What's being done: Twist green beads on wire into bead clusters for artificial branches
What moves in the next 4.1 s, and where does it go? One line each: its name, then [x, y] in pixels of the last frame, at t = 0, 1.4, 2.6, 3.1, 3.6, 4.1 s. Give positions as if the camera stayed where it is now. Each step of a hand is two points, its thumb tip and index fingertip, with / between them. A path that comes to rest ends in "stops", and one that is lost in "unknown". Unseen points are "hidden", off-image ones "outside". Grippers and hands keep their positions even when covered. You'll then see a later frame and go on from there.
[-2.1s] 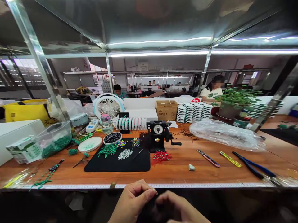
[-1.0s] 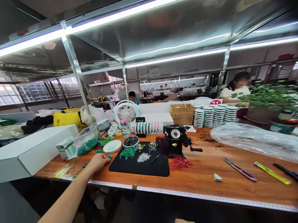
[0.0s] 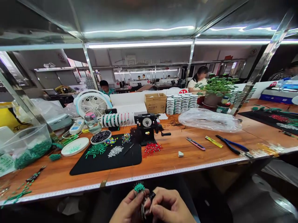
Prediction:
bundle of green beads on black wires: [139, 188] [129, 192] [119, 191] [126, 192] [121, 191] [122, 191]
left hand: [146, 194]/[148, 192] [139, 197]/[135, 208] [130, 193]/[131, 201] [136, 197]/[136, 207] [131, 197]/[128, 208] [131, 198]/[127, 209]
right hand: [156, 212]/[151, 217] [141, 207]/[145, 222] outside [140, 197]/[141, 205] [146, 209]/[144, 215] [145, 212]/[142, 214]

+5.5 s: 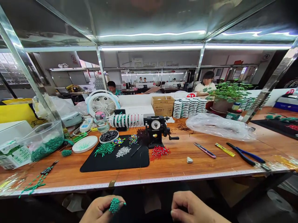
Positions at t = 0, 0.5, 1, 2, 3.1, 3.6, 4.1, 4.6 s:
bundle of green beads on black wires: hidden hidden [123, 199] [130, 203] outside [93, 155] [89, 154] [129, 206]
right hand: [174, 215]/[172, 219] [148, 222]/outside outside outside outside unknown

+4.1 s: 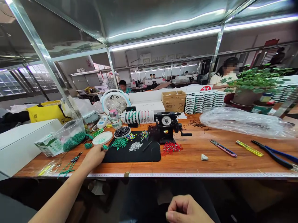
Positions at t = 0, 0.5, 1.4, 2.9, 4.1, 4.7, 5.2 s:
bundle of green beads on black wires: [105, 148] [142, 196] [148, 206] [149, 187] [150, 194] [154, 195] [149, 188]
left hand: [111, 149]/[106, 156] [159, 196]/[159, 203] [162, 200]/[159, 207] [158, 193]/[157, 201] [160, 197]/[159, 204] [164, 200]/[165, 208] [157, 192]/[158, 203]

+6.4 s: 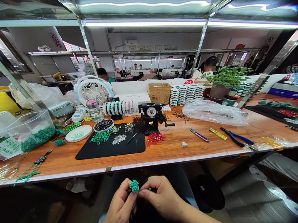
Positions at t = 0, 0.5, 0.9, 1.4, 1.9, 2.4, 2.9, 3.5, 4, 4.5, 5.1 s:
bundle of green beads on black wires: [135, 186] [137, 187] [130, 179] [124, 181] [123, 182] [132, 193] [122, 180] [136, 185] [130, 180] [128, 183] [124, 185]
left hand: [140, 187]/[137, 198] [144, 187]/[145, 194] [138, 182]/[137, 191] [133, 183]/[131, 192] [131, 183]/[129, 193] [131, 194]/[135, 186] [132, 181]/[131, 179] [144, 186]/[145, 191] [135, 182]/[139, 188] [136, 185]/[135, 190] [132, 185]/[132, 190]
right hand: [140, 196]/[137, 199] [143, 183]/[141, 188] [146, 184]/[146, 191] [149, 191]/[144, 193] [152, 192]/[143, 194] [147, 193]/[146, 190] [142, 212]/[143, 215] [143, 184]/[143, 188] [147, 183]/[146, 185] [145, 192]/[141, 196] [147, 186]/[144, 187]

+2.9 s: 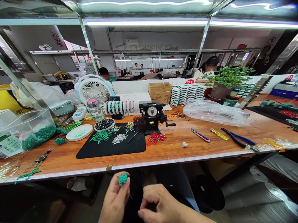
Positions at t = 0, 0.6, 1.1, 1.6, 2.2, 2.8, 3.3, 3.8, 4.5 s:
bundle of green beads on black wires: [123, 180] [137, 185] [130, 180] [129, 183] [125, 185] [128, 189] [121, 176] [122, 174] [128, 192]
thin strand with green tube beads: hidden hidden hidden hidden hidden [154, 181] [174, 155] [177, 158] [177, 158]
left hand: [133, 181]/[131, 179] [145, 186]/[146, 191] [136, 182]/[140, 188] [137, 185]/[135, 190] [133, 185]/[132, 190] [135, 188]/[140, 181] [130, 174]/[131, 172] [132, 171]/[131, 169] [143, 191]/[145, 206]
right hand: [143, 212]/[144, 215] [144, 183]/[143, 188] [147, 183]/[147, 184] [146, 192]/[142, 196] [147, 186]/[145, 187] [146, 191]/[147, 182] [173, 156]/[168, 147] [148, 202]/[148, 203] [146, 201]/[150, 207]

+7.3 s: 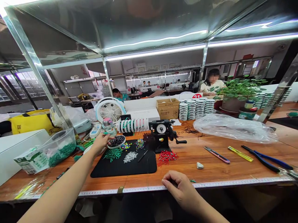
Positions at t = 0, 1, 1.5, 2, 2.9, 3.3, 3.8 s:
bundle of green beads on black wires: hidden [142, 173] [142, 174] [141, 174] [154, 177] [152, 176] [147, 174]
small black bead: hidden [151, 176] [152, 179] [157, 179] hidden hidden hidden
right hand: [164, 180]/[166, 188] [159, 184]/[160, 189] [158, 184]/[157, 190] [159, 178]/[160, 187] [158, 176]/[158, 184] [159, 177]/[159, 188] [158, 185]/[158, 189]

